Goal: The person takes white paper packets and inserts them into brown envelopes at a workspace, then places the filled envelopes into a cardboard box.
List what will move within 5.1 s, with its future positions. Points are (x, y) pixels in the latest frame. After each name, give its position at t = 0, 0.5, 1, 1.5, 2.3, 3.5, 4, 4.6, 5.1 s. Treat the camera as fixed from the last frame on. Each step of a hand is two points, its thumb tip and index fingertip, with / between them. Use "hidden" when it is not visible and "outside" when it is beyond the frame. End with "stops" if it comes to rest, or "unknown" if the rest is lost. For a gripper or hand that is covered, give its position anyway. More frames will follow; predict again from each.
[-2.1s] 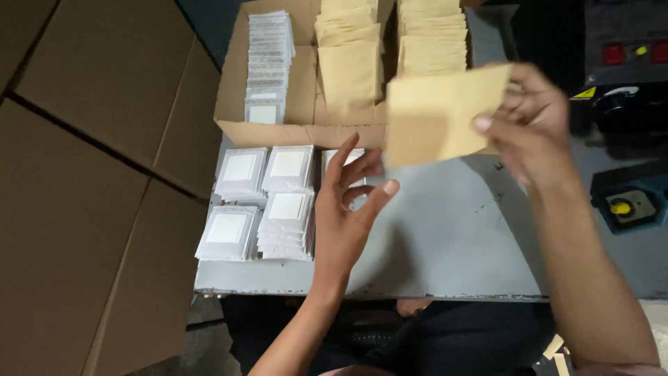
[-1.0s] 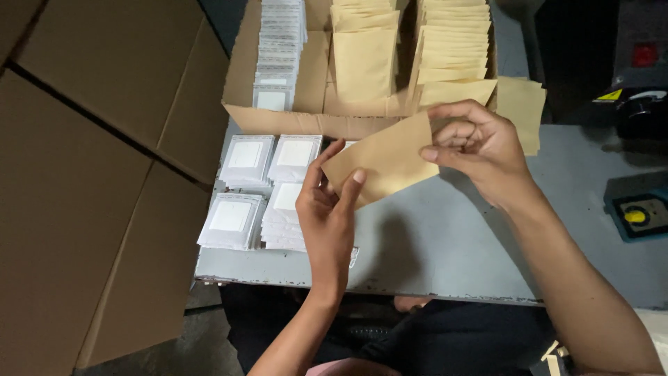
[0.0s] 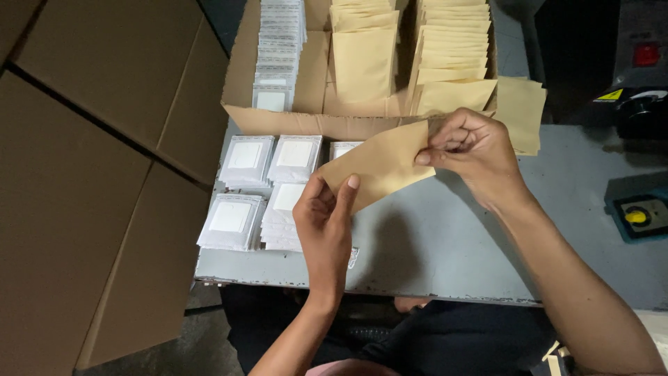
brown paper envelope: (380, 165) (381, 164) (386, 163) (387, 162) (401, 149) (411, 124) (348, 178) (336, 167) (331, 166)
left hand: (348, 185)/(351, 182) (349, 179)/(356, 175) (352, 183)/(365, 175) (341, 182)/(355, 181) (362, 189)/(349, 164) (354, 190)/(312, 144) (354, 204)/(301, 140) (364, 180)/(281, 130) (358, 182)/(282, 135)
right hand: (414, 160)/(434, 143) (418, 148)/(430, 156) (421, 144)/(427, 152) (438, 139)/(442, 152) (448, 129)/(434, 145) (450, 148)/(439, 116) (389, 227)/(381, 197) (392, 207)/(384, 186) (394, 200)/(394, 176)

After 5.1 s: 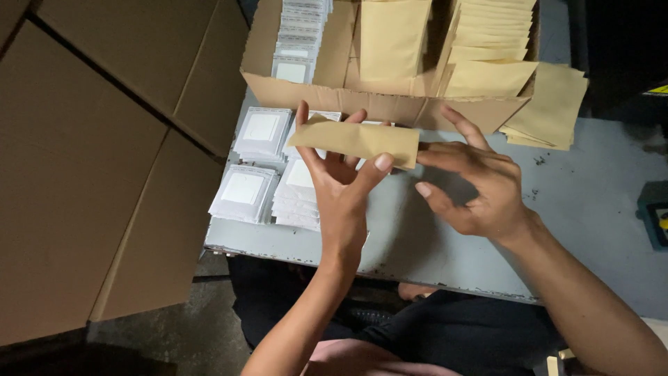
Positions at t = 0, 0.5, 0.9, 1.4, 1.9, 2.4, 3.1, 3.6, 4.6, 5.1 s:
brown paper envelope: (355, 141) (351, 144) (302, 142) (291, 145) (303, 136) (353, 134) (364, 139) (376, 141) (390, 133) (422, 163)
white paper packet: (366, 130) (366, 130) (366, 130) (366, 156) (424, 129) (441, 137) (434, 140) hidden hidden hidden
left hand: (384, 158)/(306, 105) (380, 155)/(304, 106) (326, 152)/(251, 114) (316, 153)/(241, 120) (321, 133)/(252, 122) (357, 130)/(319, 115) (383, 140)/(326, 122) (384, 139)/(338, 121) (363, 144)/(374, 132) (398, 151)/(403, 153)
right hand: (419, 183)/(421, 157) (422, 182)/(415, 166) (385, 178)/(382, 140) (384, 169)/(364, 164) (443, 119)/(447, 111) (438, 141)/(464, 130) (431, 142)/(459, 127) (432, 156)/(451, 121) (407, 177)/(398, 174) (442, 123)/(451, 155)

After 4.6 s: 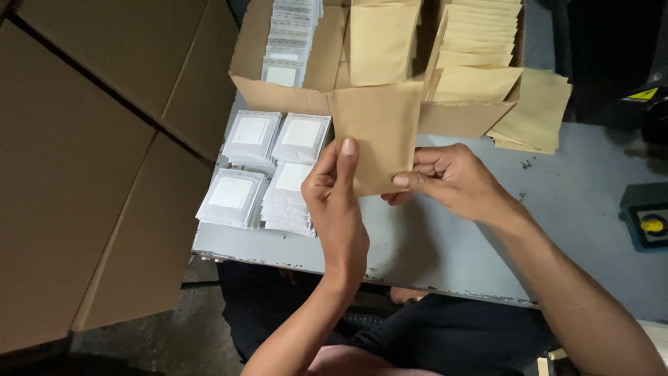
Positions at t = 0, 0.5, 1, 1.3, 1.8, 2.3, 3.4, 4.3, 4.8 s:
brown paper envelope: (377, 137) (408, 167) (419, 185) (412, 188) (400, 124) (382, 35) (375, 53) (381, 43) (381, 43)
brown paper envelope: (538, 110) (538, 110) (538, 110) (538, 110) (538, 110) (538, 110) (538, 110) (538, 110) (552, 93)
left hand: (349, 148)/(361, 136) (385, 155)/(390, 157) (425, 180)/(428, 157) (409, 175)/(404, 167) (369, 122)/(372, 118) (331, 2)/(342, 4) (340, 39)/(334, 18) (406, 157)/(404, 150) (439, 178)/(437, 171)
right hand: (394, 181)/(386, 178) (428, 127)/(437, 159) (433, 173)/(443, 140) (415, 184)/(427, 158) (436, 120)/(449, 102) (412, 4)/outside (399, 39)/(412, 11) (520, 135)/(539, 109) (539, 118)/(531, 117)

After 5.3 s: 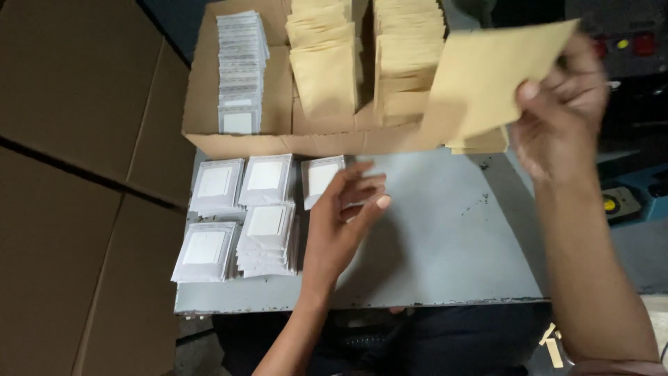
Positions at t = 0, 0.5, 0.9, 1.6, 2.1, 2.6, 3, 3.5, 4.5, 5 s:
brown paper envelope: (493, 84) (359, 165) (361, 181) (355, 181) (339, 185) (341, 184) (344, 179) (338, 180) (354, 184) (363, 193)
left hand: (386, 198)/(375, 168) (331, 183)/(343, 181) (349, 198)/(284, 152) (327, 197)/(330, 188) (296, 194)/(312, 189) (308, 194)/(310, 183) (313, 197)/(316, 187) (313, 198)/(319, 199) (305, 199)/(318, 193) (309, 214)/(303, 185)
right hand: (522, 89)/(551, 27) (405, 153)/(393, 122) (399, 163)/(405, 181) (392, 158)/(402, 164) (389, 171)/(392, 138) (389, 176)/(397, 156) (386, 164)/(396, 164) (392, 170)/(390, 166) (412, 169)/(392, 168) (426, 171)/(411, 179)

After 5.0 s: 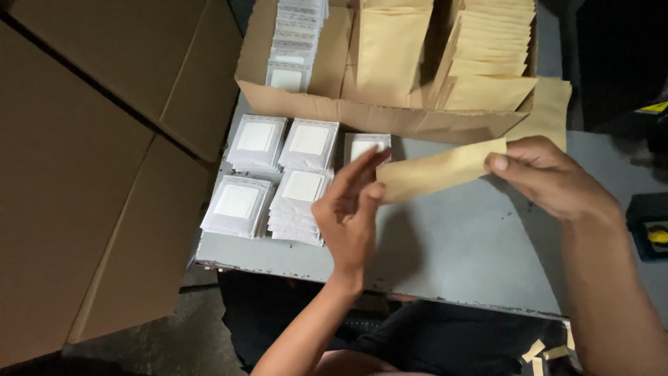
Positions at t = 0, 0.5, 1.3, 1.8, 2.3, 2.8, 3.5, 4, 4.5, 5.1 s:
brown paper envelope: (440, 170) (456, 148) (450, 116) (390, 163) (323, 163) (308, 164) (317, 148) (363, 145) (358, 153) (380, 151)
white paper packet: (365, 150) (365, 150) (365, 150) (365, 150) (365, 150) (363, 173) (434, 143) (473, 160) (460, 164) (454, 159)
left hand: (381, 182)/(372, 151) (405, 180)/(400, 161) (411, 182)/(357, 126) (414, 179)/(334, 121) (339, 174)/(269, 130) (319, 174)/(260, 134) (331, 150)/(256, 136) (360, 148)/(314, 130) (363, 155)/(310, 135) (390, 153)/(327, 139)
right hand: (492, 162)/(469, 168) (517, 145)/(504, 152) (488, 181)/(488, 119) (418, 225)/(417, 181) (408, 174)/(410, 156) (370, 187)/(372, 176) (433, 158)/(446, 125) (447, 161)/(473, 151) (435, 160)/(459, 155) (439, 151)/(448, 140)

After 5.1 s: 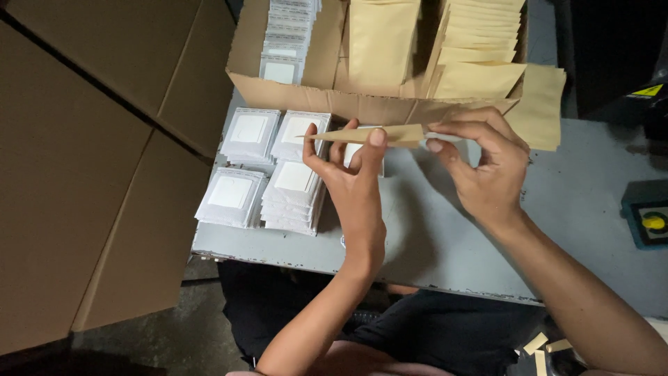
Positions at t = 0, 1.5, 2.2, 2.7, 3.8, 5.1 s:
brown paper envelope: (367, 136) (436, 126) (428, 139) (436, 156) (424, 177) (410, 164)
left hand: (375, 136)/(317, 126) (401, 148)/(393, 129) (397, 153)/(393, 138) (404, 153)/(413, 150) (401, 150)/(404, 152) (388, 176)/(375, 154)
right hand: (428, 136)/(436, 124) (450, 126)/(449, 118) (436, 144)/(435, 130) (519, 104)/(450, 91) (443, 130)/(436, 142) (422, 202)/(407, 165)

